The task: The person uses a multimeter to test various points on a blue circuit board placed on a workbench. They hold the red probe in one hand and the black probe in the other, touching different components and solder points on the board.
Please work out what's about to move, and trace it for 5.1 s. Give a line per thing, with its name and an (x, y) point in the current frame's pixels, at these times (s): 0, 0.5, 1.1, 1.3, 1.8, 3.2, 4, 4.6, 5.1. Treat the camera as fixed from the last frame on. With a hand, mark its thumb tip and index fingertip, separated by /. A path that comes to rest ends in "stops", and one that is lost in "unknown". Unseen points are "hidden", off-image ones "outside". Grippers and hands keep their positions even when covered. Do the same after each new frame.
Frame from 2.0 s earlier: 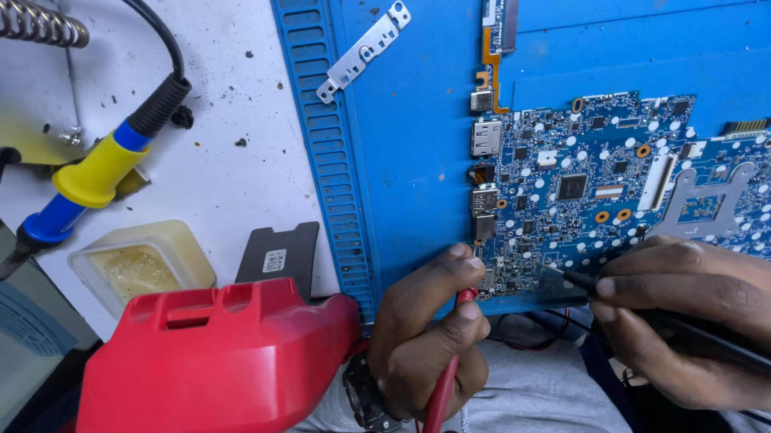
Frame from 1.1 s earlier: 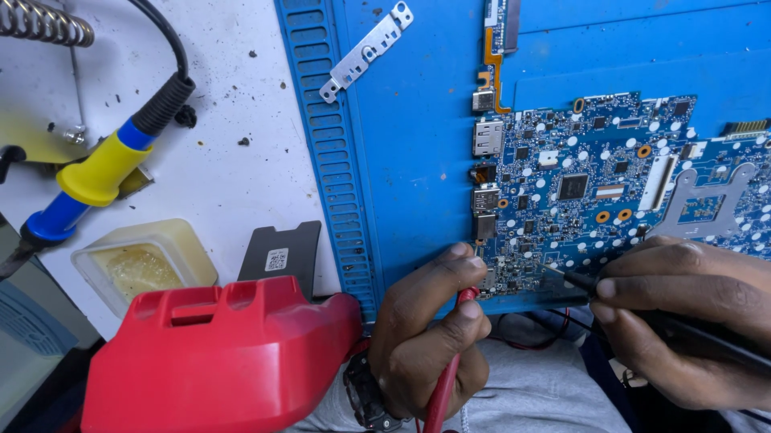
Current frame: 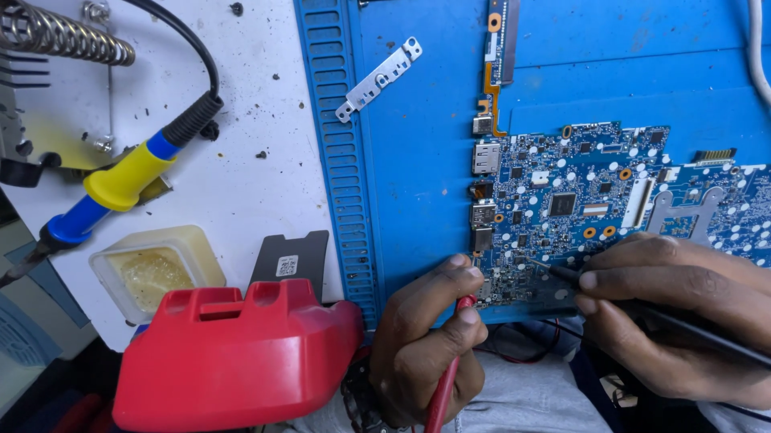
black multimeter probe: (663, 318) (664, 318) (671, 319) (679, 299) stops
right hand: (598, 323)/(580, 277) (598, 319)/(585, 277) (604, 316)/(595, 280) (614, 295)/(608, 262) (604, 295)/(599, 260) (604, 300)/(596, 267) (606, 297)/(602, 262) (611, 298)/(601, 263) (614, 300)/(598, 262)

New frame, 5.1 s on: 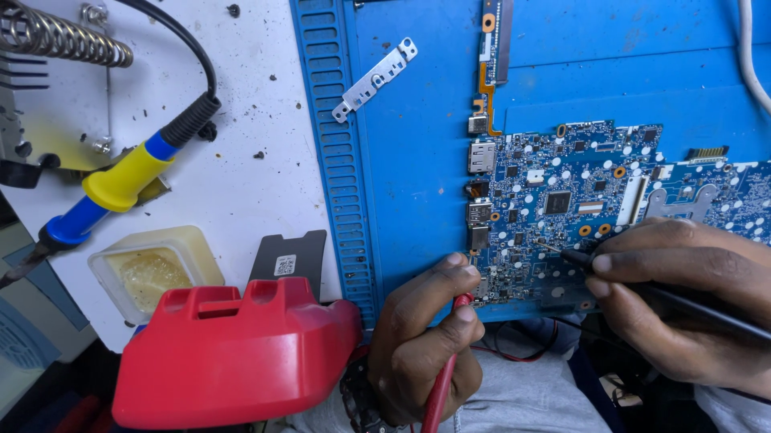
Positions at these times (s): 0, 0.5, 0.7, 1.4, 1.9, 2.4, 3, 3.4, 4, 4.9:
black multimeter probe: (670, 298) (696, 380) outside (645, 348) (600, 336) (587, 341) (587, 343) (585, 344) (588, 342) (591, 332)
red multimeter probe: (449, 363) (446, 369) (442, 372) (422, 392) (423, 384) stops
left hand: (450, 310)/(465, 312) (465, 325)/(465, 304) (453, 322)/(460, 316) (434, 331)/(437, 346) (430, 331)/(439, 338) (425, 340)/(436, 337) (426, 339)/(436, 336) (427, 340)/(438, 335) (427, 337)/(438, 335) (424, 334)/(439, 331)
right hand: (609, 297)/(593, 259) (635, 372)/(616, 337) (553, 432)/(544, 418) (576, 341)/(573, 319) (524, 326)/(523, 304) (519, 335)/(514, 310) (518, 334)/(513, 313) (528, 350)/(511, 316) (528, 344)/(512, 312) (525, 325)/(515, 300)

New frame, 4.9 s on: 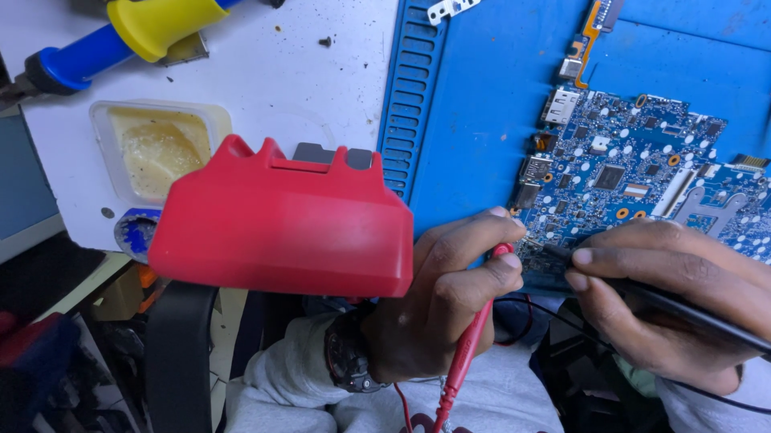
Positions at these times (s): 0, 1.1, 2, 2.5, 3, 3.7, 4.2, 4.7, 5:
black multimeter probe: (653, 297) (655, 297) (670, 282) (671, 284) (667, 283) (666, 282) (668, 282) (671, 286) outside
left hand: (490, 269)/(510, 267) (492, 268)/(511, 268) (503, 262)/(512, 264) (507, 256)/(514, 265) (495, 268)/(513, 266) (494, 266)/(511, 264) (503, 261)/(515, 263) (503, 263)/(515, 266) (507, 267)/(526, 262)
right hand: (574, 286)/(574, 258) (578, 285)/(577, 258) (588, 265)/(594, 241) (587, 266)/(597, 242) (590, 269)/(593, 244) (588, 269)/(590, 242) (585, 269)/(592, 244) (590, 271)/(590, 246) (709, 293)/(719, 254)

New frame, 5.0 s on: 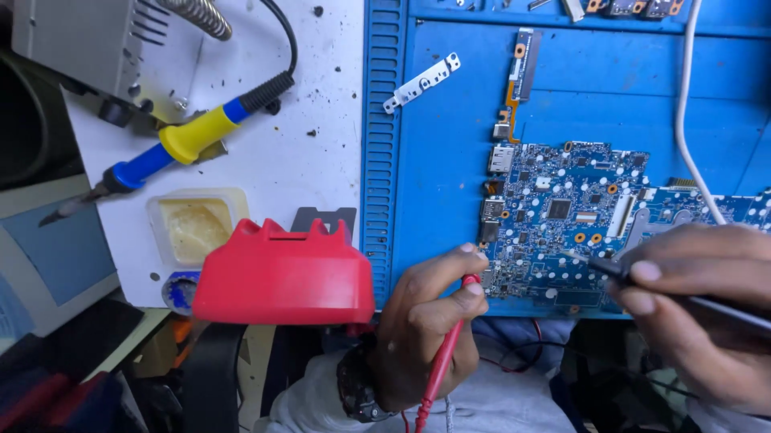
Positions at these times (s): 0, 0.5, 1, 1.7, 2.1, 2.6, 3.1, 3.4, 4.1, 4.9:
black multimeter probe: (711, 304) (660, 230) (646, 223) (647, 224) (649, 223) outside (762, 178) (720, 170) (696, 170) (691, 173)
red multimeter probe: (451, 339) (462, 328) (459, 323) (459, 324) (459, 323) (466, 324) (471, 319) (464, 299) stops
left hand: (467, 293)/(474, 288) (475, 289)/(487, 279) (477, 281)/(484, 272) (469, 281)/(481, 270) (474, 283)/(481, 271) (476, 289)/(490, 271) (482, 287)/(494, 266) (474, 307)/(481, 272) (465, 300)/(470, 274) (468, 295)/(472, 270)
right hand: (640, 300)/(640, 267) (571, 214)/(583, 200) (570, 213)/(577, 200) (575, 214)/(579, 201) (573, 213)/(579, 201) (759, 236)/(745, 202) (671, 160)/(665, 146) (641, 158)/(640, 144) (626, 163)/(619, 146) (623, 168)/(620, 146)

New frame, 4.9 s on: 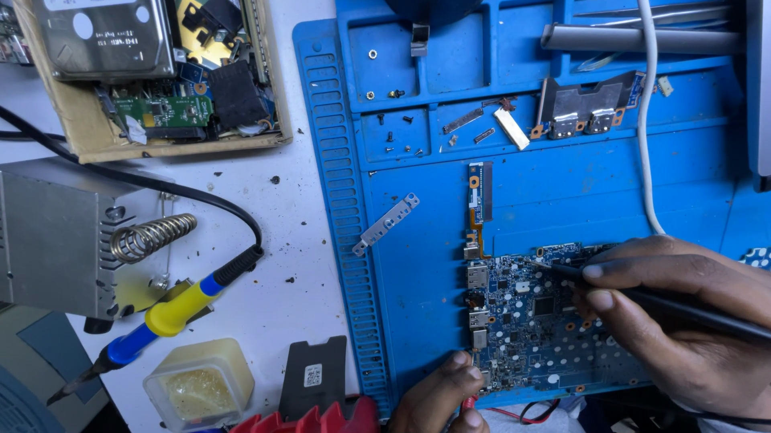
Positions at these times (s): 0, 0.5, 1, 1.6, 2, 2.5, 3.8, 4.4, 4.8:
black multimeter probe: (663, 306) (660, 314) (629, 329) (624, 326) (622, 328) (625, 329) (666, 337) outside (750, 293)
right hand: (596, 294)/(590, 270) (604, 315)/(589, 277) (574, 339)/(548, 290) (573, 337)/(544, 286) (573, 341)/(543, 290) (572, 337)/(545, 289) (609, 331)/(591, 305) (689, 289)/(683, 265) (671, 279)/(677, 254)

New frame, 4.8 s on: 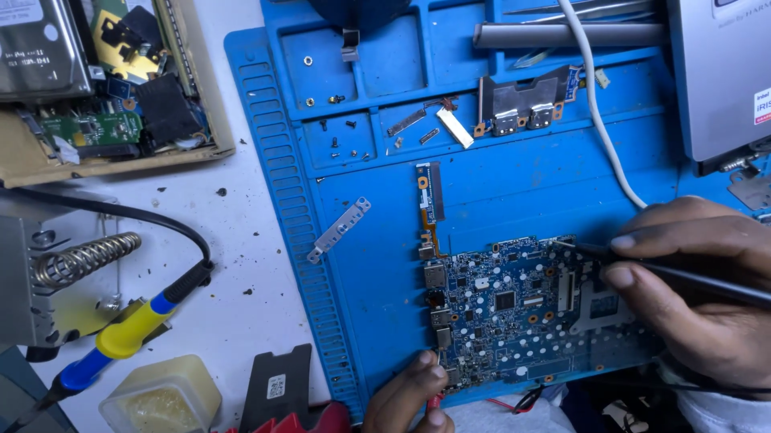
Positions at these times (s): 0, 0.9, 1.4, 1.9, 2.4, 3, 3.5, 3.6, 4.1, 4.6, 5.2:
black multimeter probe: (687, 278) (613, 297) (605, 299) (597, 332) (568, 294) (567, 296) (564, 296) (564, 297) (563, 297) (562, 298) hidden
red multimeter probe: (434, 404) (437, 402) (438, 403) (440, 404) (440, 403) (439, 404) (440, 403) (441, 403) (440, 403) (440, 404) outside
left hand: (441, 403)/(438, 371) (439, 402)/(439, 367) (443, 404)/(441, 370) (442, 405)/(447, 373) (445, 404)/(452, 374) (447, 409)/(453, 378) (447, 406)/(453, 375) (447, 407)/(454, 378) (448, 406)/(454, 375) (446, 407)/(450, 372) outside
right hand: (616, 268)/(620, 244) (533, 297)/(541, 268) (530, 300)/(533, 276) (518, 336)/(515, 304) (488, 289)/(498, 279) (488, 289)/(499, 278) (484, 291)/(495, 280) (483, 293)/(494, 279) (488, 291)/(494, 282) (483, 293)/(495, 278) outside

